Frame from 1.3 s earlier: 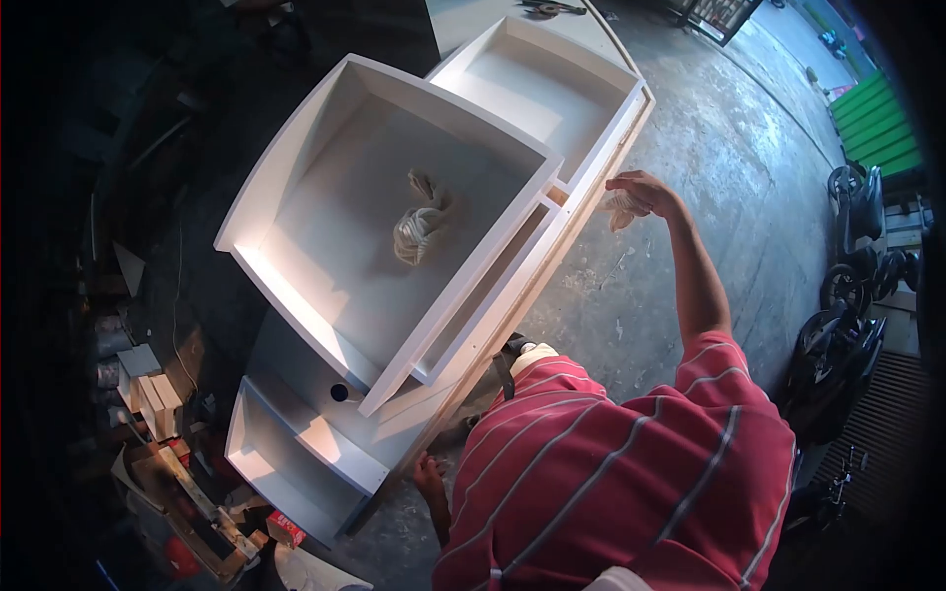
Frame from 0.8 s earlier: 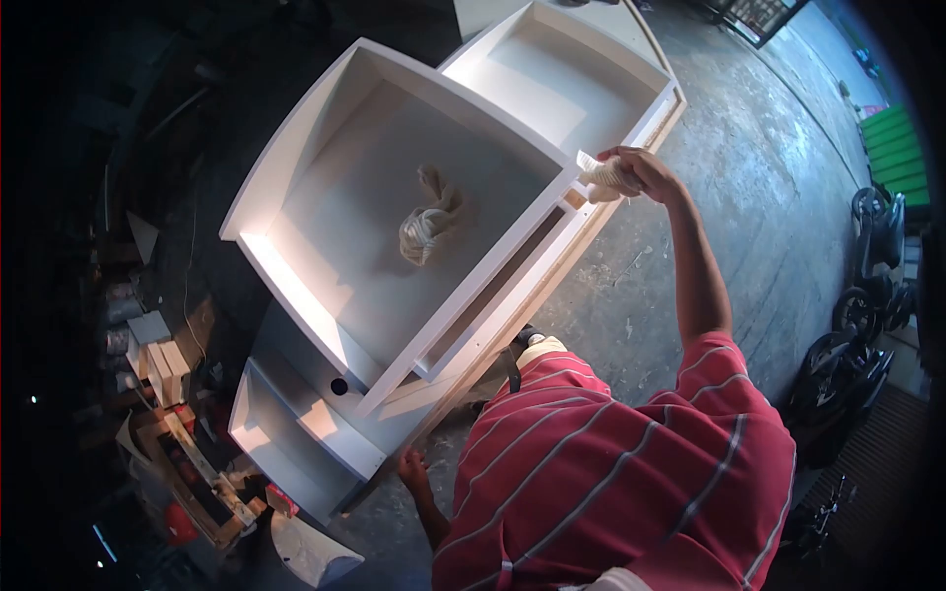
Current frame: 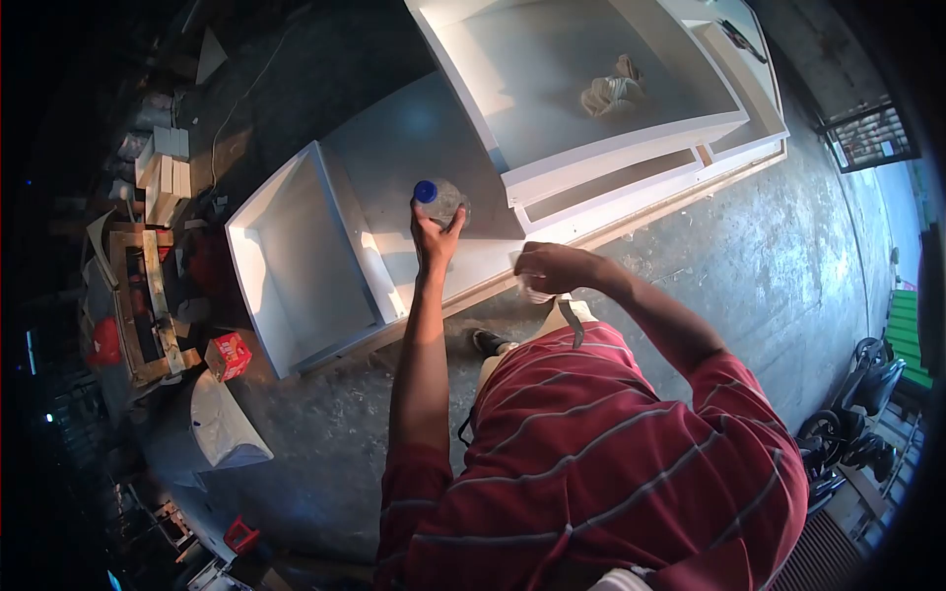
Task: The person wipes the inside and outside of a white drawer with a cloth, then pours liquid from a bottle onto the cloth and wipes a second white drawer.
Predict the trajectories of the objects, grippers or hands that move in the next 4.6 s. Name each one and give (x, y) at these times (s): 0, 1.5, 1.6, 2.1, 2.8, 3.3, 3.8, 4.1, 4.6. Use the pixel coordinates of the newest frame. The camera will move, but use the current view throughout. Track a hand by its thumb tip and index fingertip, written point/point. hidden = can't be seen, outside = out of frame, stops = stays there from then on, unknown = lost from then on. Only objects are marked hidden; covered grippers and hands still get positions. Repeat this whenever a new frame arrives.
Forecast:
crumpled beige rag: (529, 276) (469, 225) stops
white striped cloth: (613, 90) (203, 108) (176, 232) (193, 347) (155, 318) (237, 327) (243, 330) (185, 339) (196, 288)
clear plastic bottle with blue cap: (439, 202) (397, 258) stops
left hand: (461, 204)/(429, 189) (354, 309)/(319, 311) (275, 329)/(252, 321) (180, 375)/(187, 351) (166, 332)/(171, 313) (199, 329)/(217, 316) (221, 335)/(219, 328) (154, 347)/(158, 327) (167, 285)/(171, 295)
right hand: (531, 275)/(520, 271) (152, 71)/(162, 67) (107, 233)/(127, 202) (141, 312)/(141, 294) (106, 280)/(115, 266) (236, 274)/(237, 280) (231, 296)/(232, 286) (170, 292)/(169, 286) (173, 243)/(172, 237)

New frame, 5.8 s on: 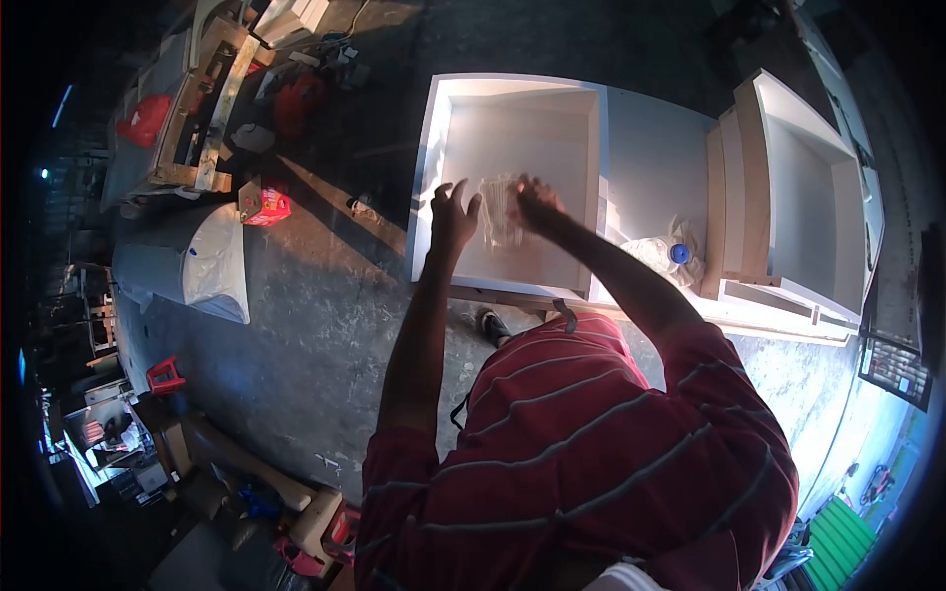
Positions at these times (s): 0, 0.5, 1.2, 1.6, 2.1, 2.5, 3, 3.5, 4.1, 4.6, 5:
white striped cloth: (501, 211) (500, 223) (483, 183) (506, 211) (513, 203) (502, 226) (509, 224) (478, 207) (492, 219) (470, 232) (475, 234)
left hand: (478, 194)/(464, 175) (474, 231)/(468, 223) (450, 206)/(447, 207) (467, 198)/(501, 188) (461, 189)/(506, 193) (481, 206)/(496, 204) (487, 214)/(492, 210) (447, 204)/(453, 191) (458, 227)/(462, 210) (455, 223)/(463, 207) (433, 219)/(450, 202)
right hand: (511, 213)/(508, 186) (502, 218)/(499, 211) (486, 199)/(489, 183) (526, 249)/(515, 241) (522, 198)/(518, 187) (509, 186)/(506, 201) (528, 207)/(514, 189) (498, 197)/(504, 200) (504, 167)/(479, 168) (482, 217)/(484, 209) (487, 240)/(502, 221)

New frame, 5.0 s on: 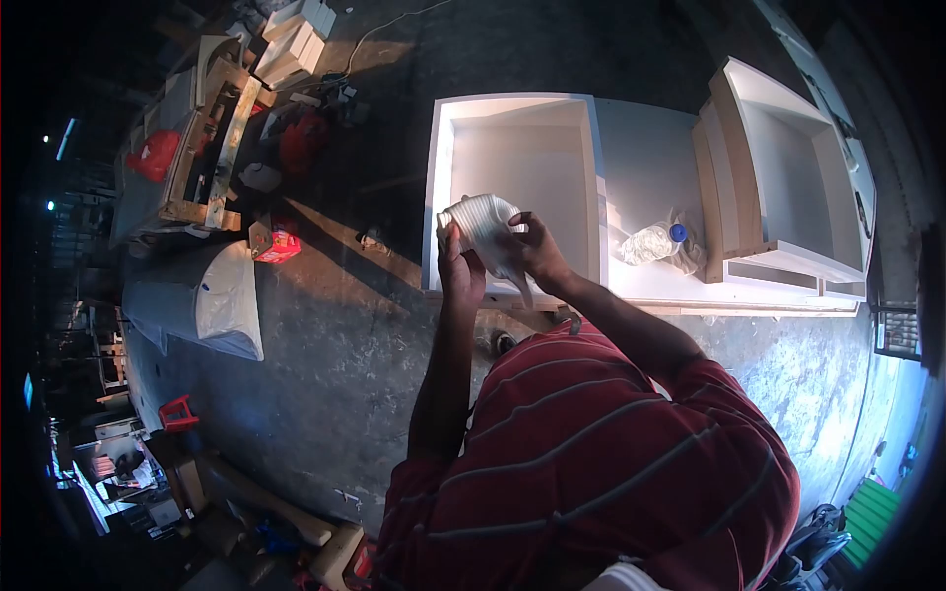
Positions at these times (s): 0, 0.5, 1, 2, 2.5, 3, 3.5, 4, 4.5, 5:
white striped cloth: (488, 233) (477, 226) (500, 237) (491, 248) (498, 221) (472, 203) (477, 220) (482, 232) (477, 231) (488, 233)
clear plastic bottle with blue cap: (652, 244) (652, 244) (652, 244) (652, 244) (653, 217) (551, 236) (547, 241) (548, 240) (542, 254) (548, 245)
left hand: (447, 222)/(461, 208) (448, 218)/(460, 209) (482, 234)/(484, 232) (469, 248)/(474, 238) (471, 223)/(478, 214) (454, 213)/(462, 197) (465, 223)/(468, 208) (468, 234)/(470, 215) (463, 235)/(465, 215) (472, 233)/(471, 216)
right hand: (499, 236)/(511, 220) (496, 263)/(509, 242) (536, 202)/(511, 205) (634, 263)/(664, 262) (636, 215)/(660, 206) (539, 249)/(544, 196) (540, 257)/(547, 207) (536, 253)/(547, 205) (536, 269)/(546, 222) (530, 251)/(547, 204)

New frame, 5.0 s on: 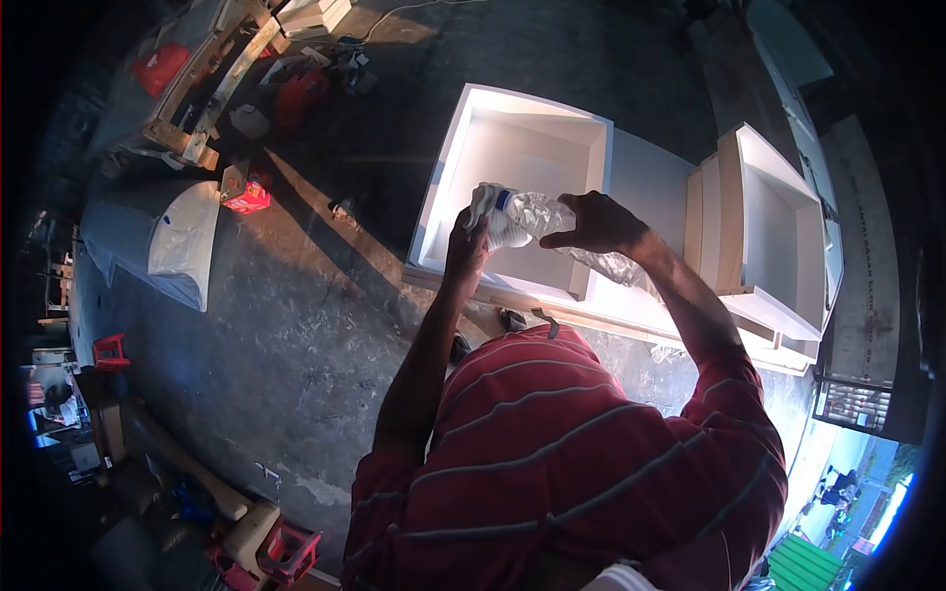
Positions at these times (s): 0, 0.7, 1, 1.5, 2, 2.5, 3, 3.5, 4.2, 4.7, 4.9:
white striped cloth: (498, 217) (496, 209) (498, 220) (495, 209) (493, 208) (500, 218) (501, 223) (532, 226) (515, 173) (475, 196) (537, 185)
clear plastic bottle with blue cap: (571, 236) (561, 253) (571, 238) (563, 245) (558, 255) (667, 227) (687, 220) stops
left hand: (485, 212)/(483, 198) (483, 210)/(483, 197) (483, 213)/(485, 198) (484, 210)/(486, 198) (473, 210)/(482, 199) (471, 216)/(480, 207) (475, 221)/(480, 213) (501, 218)/(510, 210) (446, 189)/(430, 177) stops
right hand: (546, 240)/(564, 203) (544, 268)/(558, 229) (549, 243)/(565, 206) (546, 256)/(558, 217) (544, 267)/(551, 231) (661, 225)/(674, 214) (677, 214)/(698, 215) (583, 208)/(538, 210) (504, 192)/(509, 173) (477, 221)/(470, 206) (528, 200)/(527, 180)

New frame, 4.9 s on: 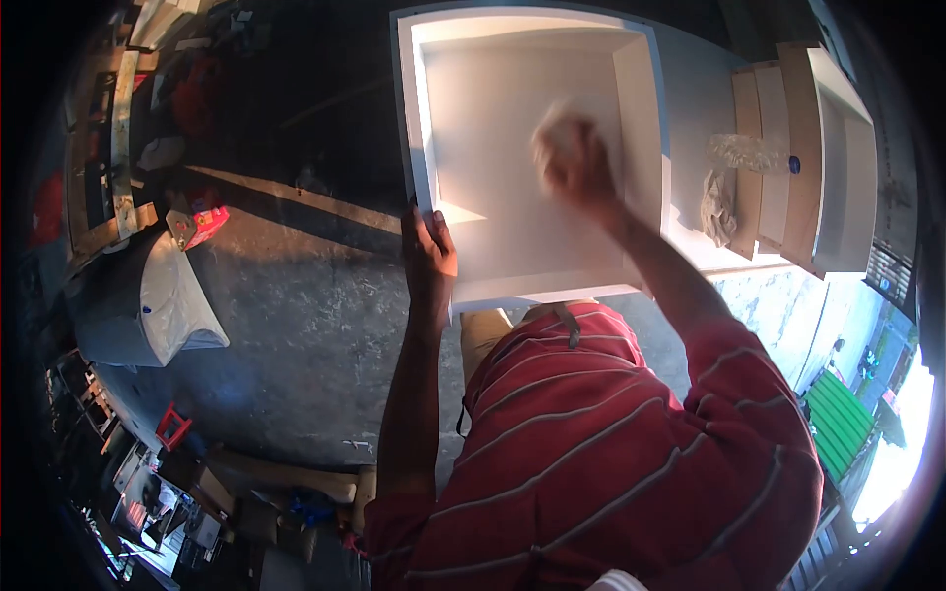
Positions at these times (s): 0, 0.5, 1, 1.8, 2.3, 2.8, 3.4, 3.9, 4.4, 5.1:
white striped cloth: (559, 136) (573, 104) (514, 60) (527, 64) (468, 244) (523, 259) (476, 140) (445, 97) (419, 71) (396, 11)
right hand: (551, 160)/(542, 131) (557, 113)/(558, 84) (504, 77)/(495, 55) (510, 73)/(512, 52) (483, 250)/(458, 244) (543, 273)/(535, 273) (488, 180)/(469, 156) (434, 125)/(427, 98) (425, 73)/(416, 63) (403, 33)/(393, 21)

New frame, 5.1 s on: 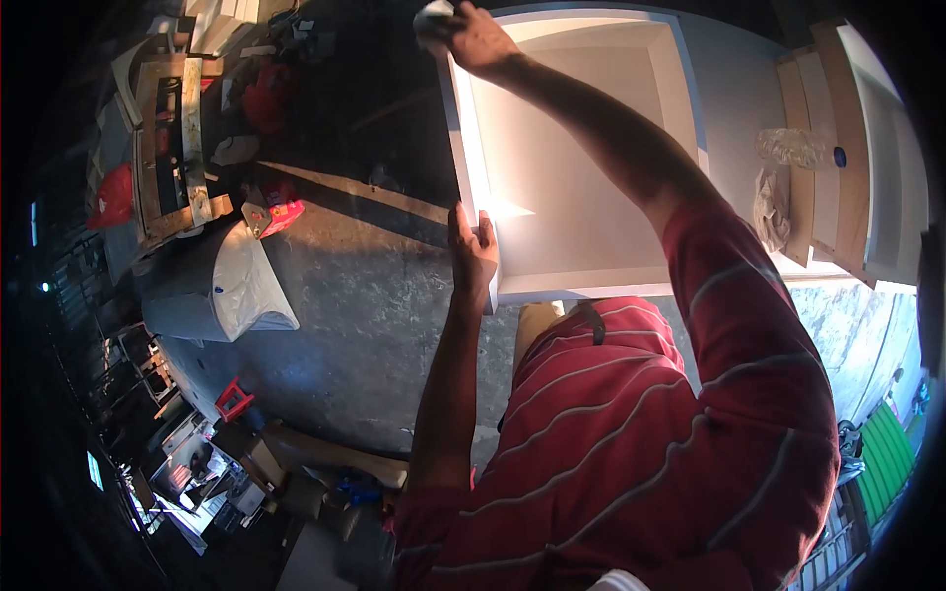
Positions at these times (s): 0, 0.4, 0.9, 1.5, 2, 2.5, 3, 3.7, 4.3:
white striped cloth: (435, 25) (434, 52) (712, 4) (490, 17) (489, 19) (439, 96) (578, 6) (465, 19) (444, 36)
right hand: (444, 45)/(433, 35) (456, 61)/(426, 57) (698, 7)/outside (498, 33)/(482, 25) (490, 32)/(490, 18) (459, 105)/(439, 106) (578, 10)/outside (472, 18)/(473, 9) (456, 31)/(440, 25)

